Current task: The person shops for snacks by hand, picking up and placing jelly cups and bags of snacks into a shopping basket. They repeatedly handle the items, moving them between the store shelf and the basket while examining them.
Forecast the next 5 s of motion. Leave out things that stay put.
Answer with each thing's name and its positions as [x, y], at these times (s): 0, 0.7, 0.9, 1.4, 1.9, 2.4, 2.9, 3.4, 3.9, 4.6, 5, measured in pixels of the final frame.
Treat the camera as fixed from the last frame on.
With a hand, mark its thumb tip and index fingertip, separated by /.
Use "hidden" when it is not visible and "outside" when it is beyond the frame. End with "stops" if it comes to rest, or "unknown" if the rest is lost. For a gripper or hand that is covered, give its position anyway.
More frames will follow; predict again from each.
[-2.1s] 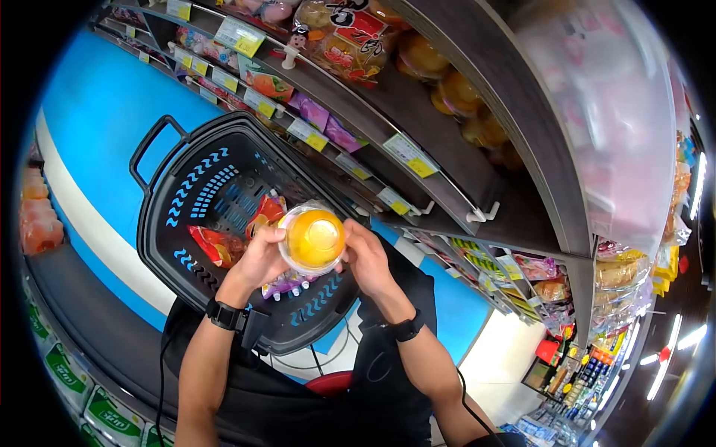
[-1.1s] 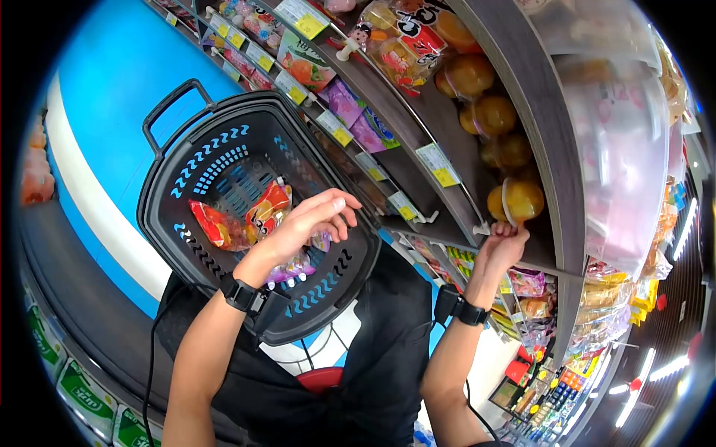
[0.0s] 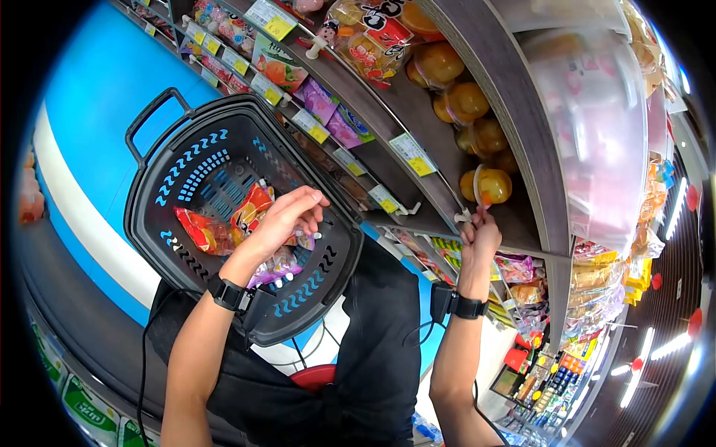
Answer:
red and clear bag of jelly snacks: [253, 209] [253, 209] [253, 209] [253, 209] [253, 209] [253, 209] [250, 221] [243, 218] [303, 204] [317, 218] [313, 239]
left hand: [316, 195]/[326, 205] [315, 200]/[319, 206] [314, 201]/[319, 207] [313, 201]/[319, 205] [300, 208]/[302, 210] [278, 279]/[272, 280] [274, 285]/[272, 277] [263, 259]/[259, 253] [259, 193]/[290, 203] [320, 245]/[300, 180] [314, 224]/[316, 198]
right hand: [484, 209]/[477, 208] [467, 184]/[460, 178] [462, 190]/[459, 181] [467, 189]/[469, 176] [395, 202]/[389, 195] [273, 233]/[281, 234] [262, 229]/[291, 223] [258, 238]/[263, 240] [326, 256]/[309, 246] [328, 253]/[346, 216] [322, 271]/[334, 233]

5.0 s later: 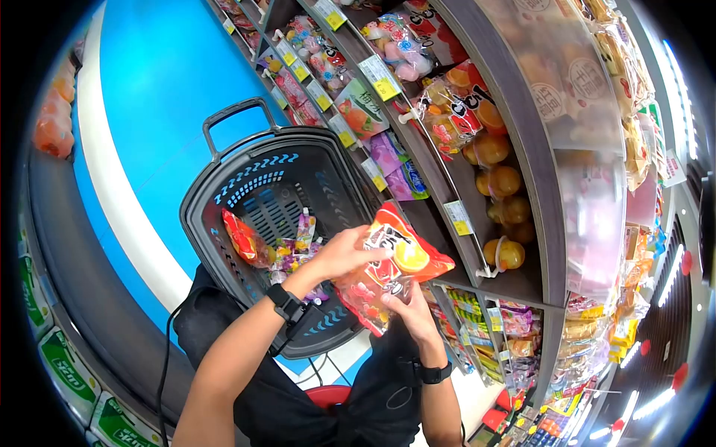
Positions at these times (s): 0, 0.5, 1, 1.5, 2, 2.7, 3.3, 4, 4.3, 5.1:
red and clear bag of jelly snacks: [386, 268] [388, 244] [392, 236] [487, 220] [471, 192] [493, 183] [491, 175] [483, 173] stops
left hand: [388, 257]/[386, 237] [366, 217]/[377, 219] [382, 232]/[381, 207] [382, 231]/[392, 225] [387, 262]/[396, 254] [385, 275]/[394, 264] [386, 283]/[393, 272] [364, 308]/[360, 303] [353, 237]/[349, 236] [361, 262]/[357, 261]
right hand: [385, 295]/[393, 268] [493, 227]/[481, 229] [376, 270]/[389, 246] [471, 245]/[483, 226] [467, 220]/[468, 207] [501, 200]/[500, 190] [498, 192]/[510, 194] [494, 190]/[497, 191] [499, 213]/[507, 211] [518, 196]/[520, 194]

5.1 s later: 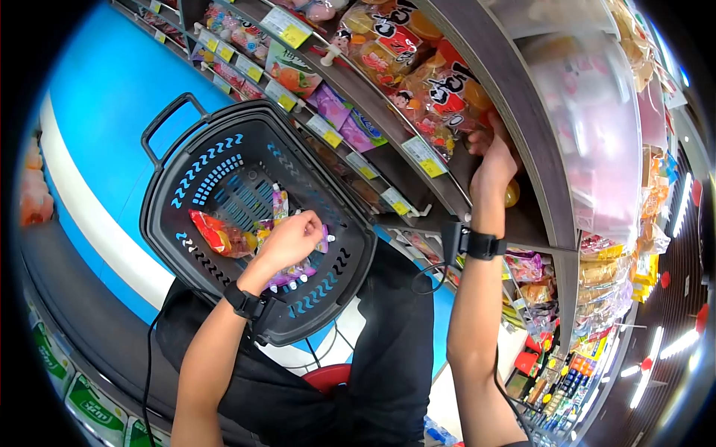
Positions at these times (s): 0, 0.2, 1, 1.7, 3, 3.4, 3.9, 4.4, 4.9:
red and clear bag of jelly snacks: [444, 98] [431, 88] [310, 182] [292, 189] [301, 194] [300, 196] [305, 197] [347, 201] [374, 176]
stacked pair of orange jelly cups: [439, 70] [439, 70] [439, 70] [443, 71] [471, 158] [474, 169] [474, 165] [467, 162] [467, 162]
left hand: [318, 232]/[316, 230] [329, 217]/[327, 215] [301, 186]/[311, 174] [312, 196]/[312, 200] [324, 210]/[316, 217] [322, 208]/[316, 215] [327, 212]/[320, 220] [353, 246]/[340, 251] [366, 278]/[370, 246]
right hand: [491, 117]/[494, 114] [466, 106]/[474, 94] [437, 152]/[422, 144] [444, 90]/[434, 87] [486, 176]/[480, 176] [478, 192]/[474, 198] [480, 189]/[472, 195] [326, 255]/[361, 195] [373, 220]/[379, 199]

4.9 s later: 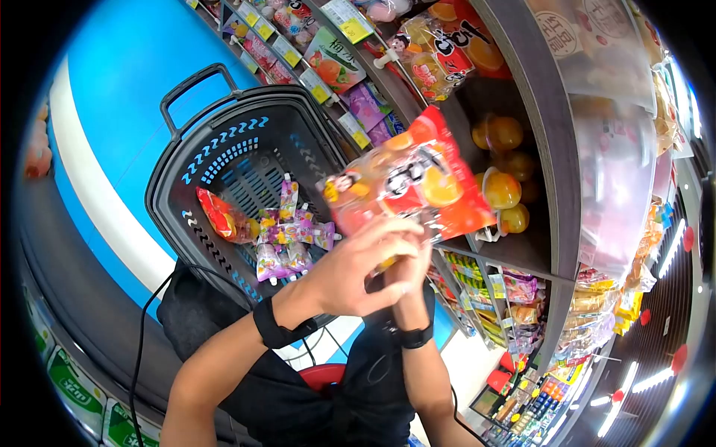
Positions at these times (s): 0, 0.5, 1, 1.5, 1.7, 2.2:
red and clear bag of jelly snacks: [408, 187] [484, 123] [482, 110] [481, 111] [481, 114] [485, 121]
left hand: [405, 287]/[413, 257] [375, 270]/[372, 264] [369, 266]/[364, 264] [370, 261]/[369, 257] [370, 260]/[369, 257] [363, 250]/[361, 245]
right hand: [401, 229]/[407, 209] [514, 131]/[510, 122] [500, 126]/[509, 122] [457, 129]/[501, 140] [457, 137]/[499, 147] [481, 200]/[522, 188]

